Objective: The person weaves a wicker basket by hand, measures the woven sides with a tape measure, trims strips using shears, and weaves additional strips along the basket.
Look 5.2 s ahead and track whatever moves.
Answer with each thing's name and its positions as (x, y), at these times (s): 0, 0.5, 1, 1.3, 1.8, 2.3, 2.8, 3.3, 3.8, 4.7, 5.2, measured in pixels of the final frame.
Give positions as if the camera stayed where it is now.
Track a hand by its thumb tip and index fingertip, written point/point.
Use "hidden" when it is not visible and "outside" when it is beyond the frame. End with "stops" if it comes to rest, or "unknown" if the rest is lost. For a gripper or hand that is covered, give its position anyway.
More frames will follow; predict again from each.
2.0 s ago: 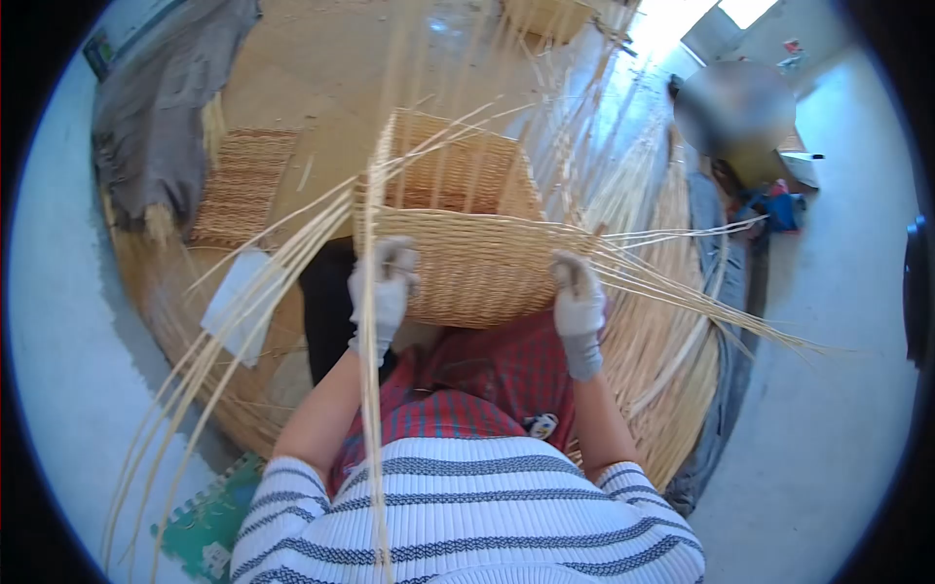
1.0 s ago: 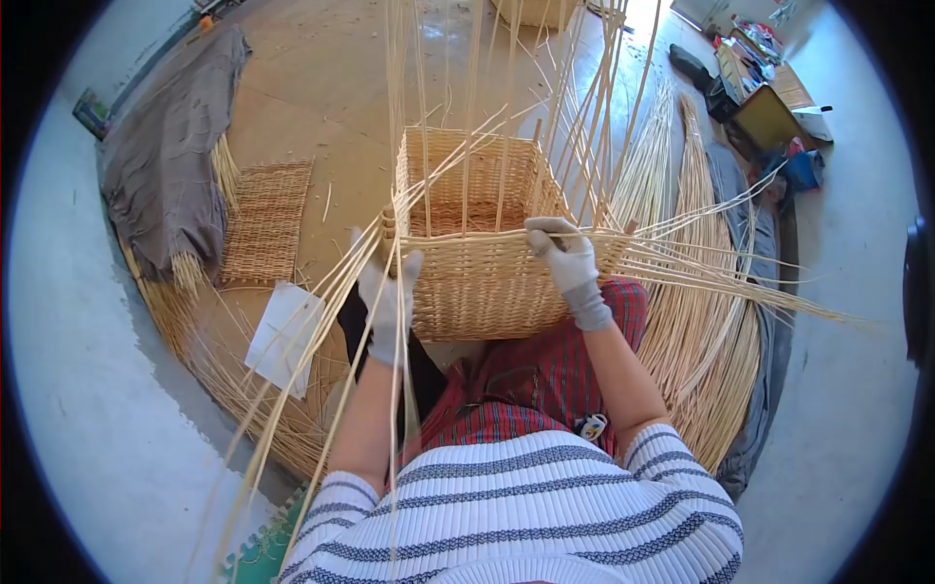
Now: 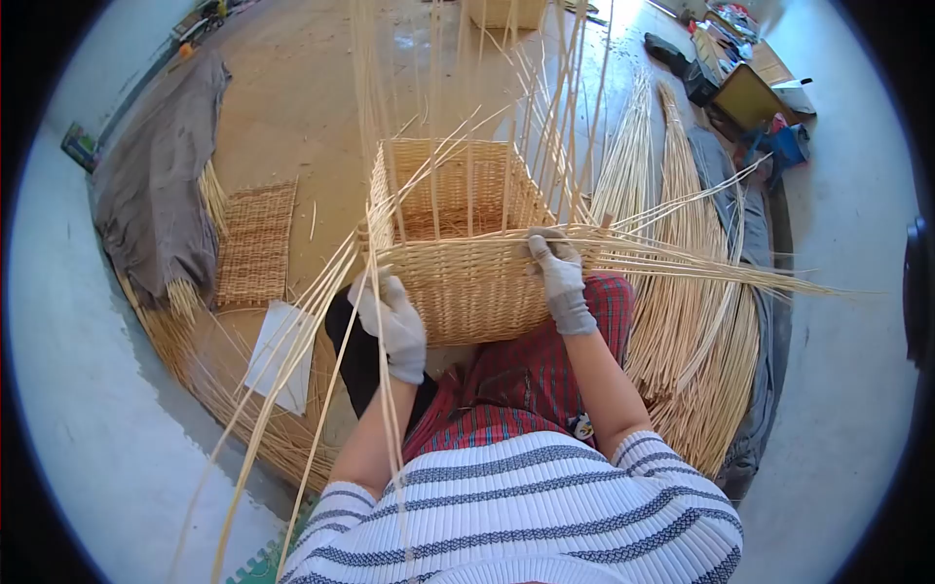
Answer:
left hand: (393, 274)/(381, 260) (459, 236)/(456, 240) (527, 243)/(555, 205) (559, 244)/(582, 217) (384, 290)/(366, 252) (391, 289)/(362, 252) (388, 279)/(370, 262) (420, 232)/(414, 246) (460, 259)/(474, 214) (373, 271)/(369, 266) (359, 270)/(354, 264)
right hand: (537, 235)/(531, 234) (547, 213)/(561, 179) (624, 228)/(639, 208) (636, 197)/(653, 175) (377, 181)/(423, 172) (365, 184)/(373, 165) (473, 230)/(449, 241) (445, 159)/(451, 120) (567, 187)/(582, 153) (507, 297)/(494, 285) (354, 356)/(340, 326)

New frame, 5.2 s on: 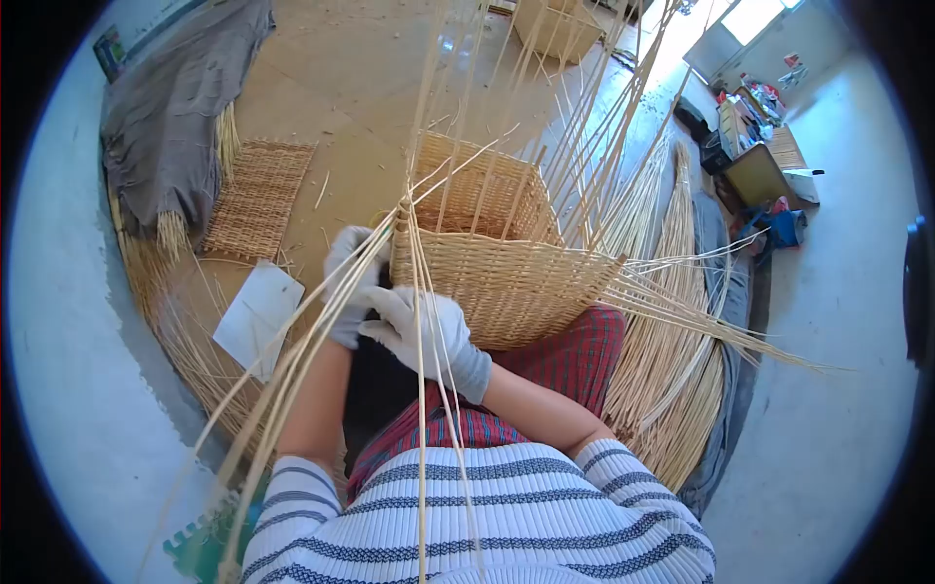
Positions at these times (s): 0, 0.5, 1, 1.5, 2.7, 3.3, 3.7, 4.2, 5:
left hand: (389, 245)/(384, 238) (391, 250)/(379, 236) (387, 237)/(390, 237) (390, 243)/(395, 223) (392, 224)/(394, 200) (414, 235)/(417, 212) (407, 253)/(398, 241) (501, 258)/(538, 226) (591, 276)/(614, 250)
right hand: (369, 329)/(363, 295) (400, 302)/(396, 282) (409, 269)/(407, 243) (379, 291)/(377, 259) (390, 292)/(396, 286) (461, 184)/(470, 151) (522, 254)/(527, 238) (580, 242)/(603, 221) (667, 276)/(675, 256)

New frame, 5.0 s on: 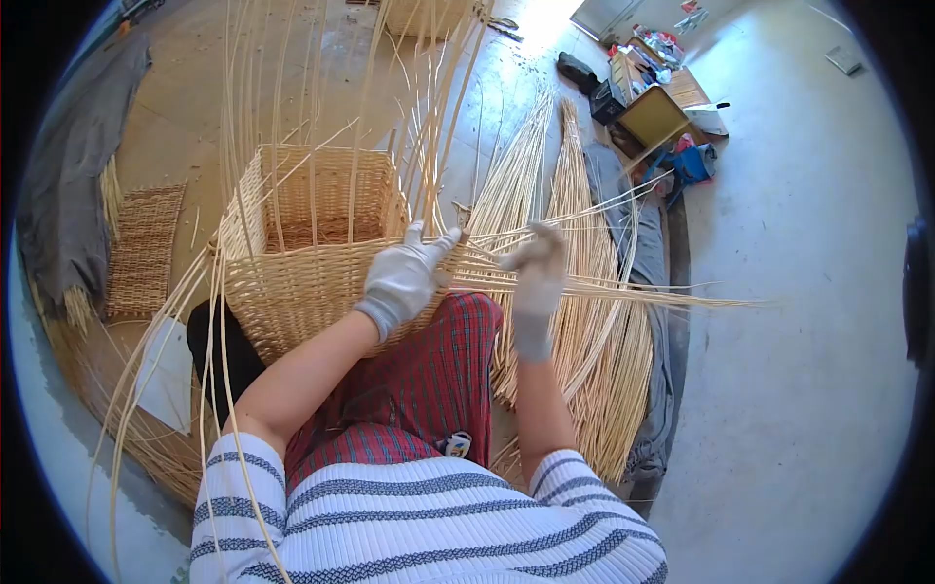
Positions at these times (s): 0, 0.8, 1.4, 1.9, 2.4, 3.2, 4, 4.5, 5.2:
rectangular wicker basket: (333, 251) (321, 254) (311, 260) (316, 254) (318, 264) (327, 257) (332, 256) (325, 259) (316, 255)
left hand: (429, 263)/(453, 228) (298, 284)/(283, 264) (235, 308)/(226, 294) (269, 296)/(263, 240) (271, 286)/(270, 249) (331, 228)/(324, 227) (391, 276)/(402, 239) (207, 290)/(210, 281) (244, 258)/(235, 236)
right hand: (522, 243)/(531, 218) (468, 213)/(475, 204) (310, 281)/(311, 265) (315, 166)/(329, 126) (279, 224)/(292, 208) (370, 209)/(380, 172) (519, 293)/(529, 276) (210, 349)/(200, 326) (242, 171)/(235, 128)

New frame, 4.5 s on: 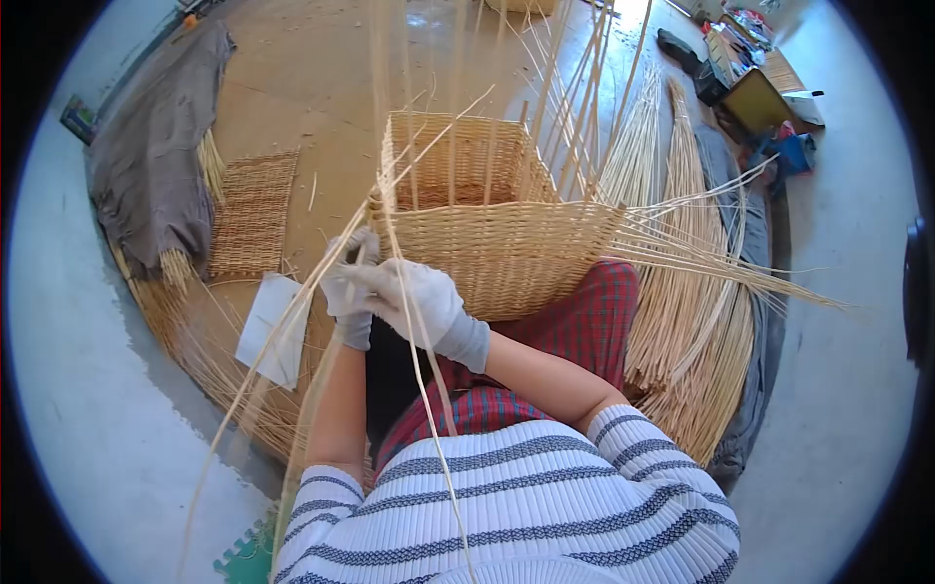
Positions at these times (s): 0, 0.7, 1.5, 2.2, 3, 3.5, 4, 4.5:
left hand: (356, 244)/(358, 236) (397, 214)/(388, 193) (483, 230)/(506, 192) (578, 232)/(601, 200) (374, 250)/(368, 214) (403, 243)/(388, 211) (430, 203)/(417, 171) (513, 223)/(535, 182)
right hand: (368, 299)/(360, 276) (411, 127)/(403, 86) (566, 208)/(585, 183) (671, 170)/(688, 154) (392, 135)/(381, 140) (487, 195)/(471, 196) (521, 176)/(541, 140) (602, 208)/(609, 190)

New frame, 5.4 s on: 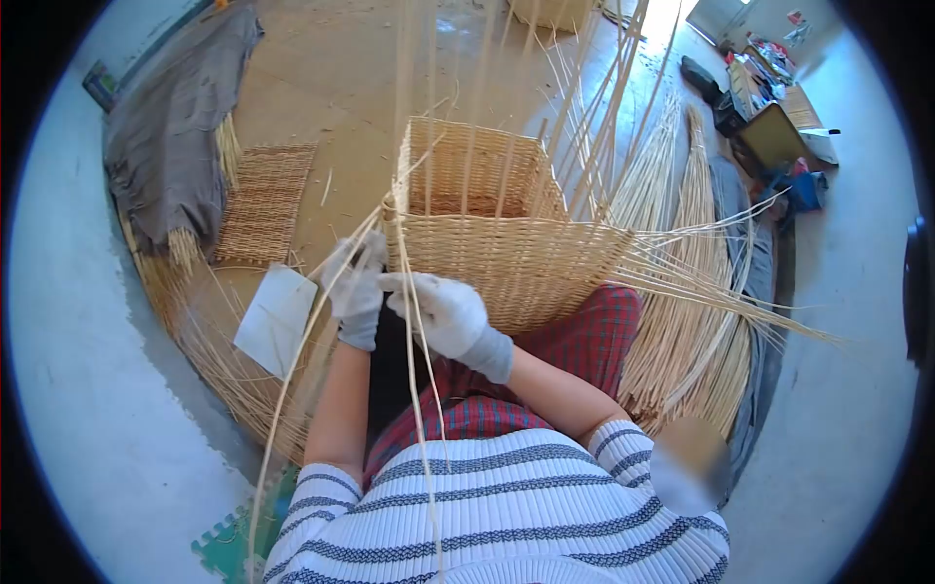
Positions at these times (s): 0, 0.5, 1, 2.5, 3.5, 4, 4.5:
left hand: (377, 239)/(369, 240) (398, 223)/(401, 202) (400, 218)/(396, 192) (512, 255)/(544, 211) (402, 244)/(387, 228) (395, 251)/(380, 232) (426, 254)/(440, 206)
right hand: (400, 302)/(387, 283) (484, 239)/(480, 220) (474, 243)/(472, 208) (592, 181)/(609, 151) (451, 184)/(450, 163) (432, 282)/(420, 268) (504, 157)/(530, 122)

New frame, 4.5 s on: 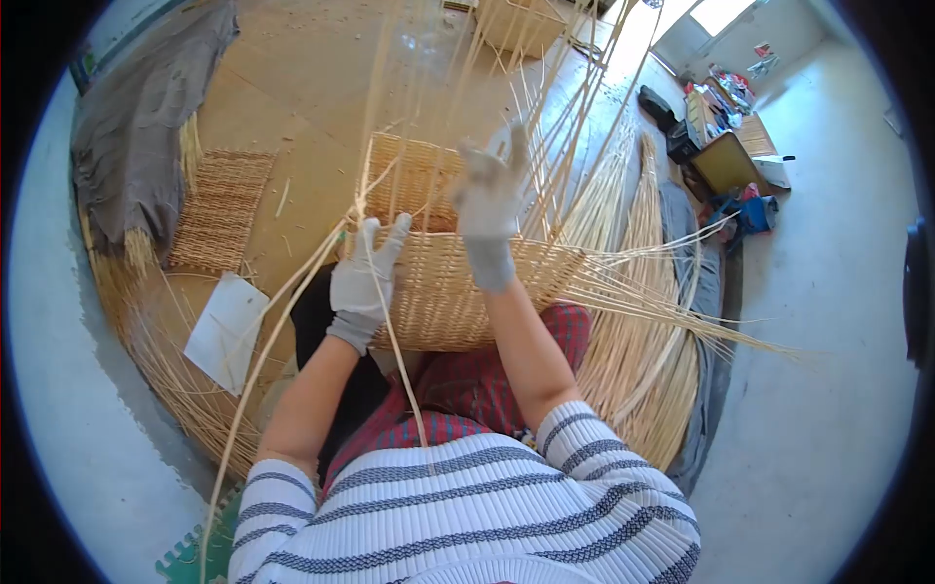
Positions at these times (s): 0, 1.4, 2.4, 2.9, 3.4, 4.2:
rectangular wicker basket: (450, 245) (462, 250) (447, 241) (461, 242) (478, 240) (455, 239)
left hand: (385, 269)/(401, 222) (343, 236)/(338, 232) (363, 230)/(353, 222) (421, 259)/(449, 222) (500, 263)/(532, 227) (340, 223)/(319, 208)
right hand: (468, 178)/(496, 146) (556, 279)/(564, 262) (470, 217)/(496, 185) (528, 230)/(552, 201) (591, 258)/(613, 247) (364, 149)/(405, 147)

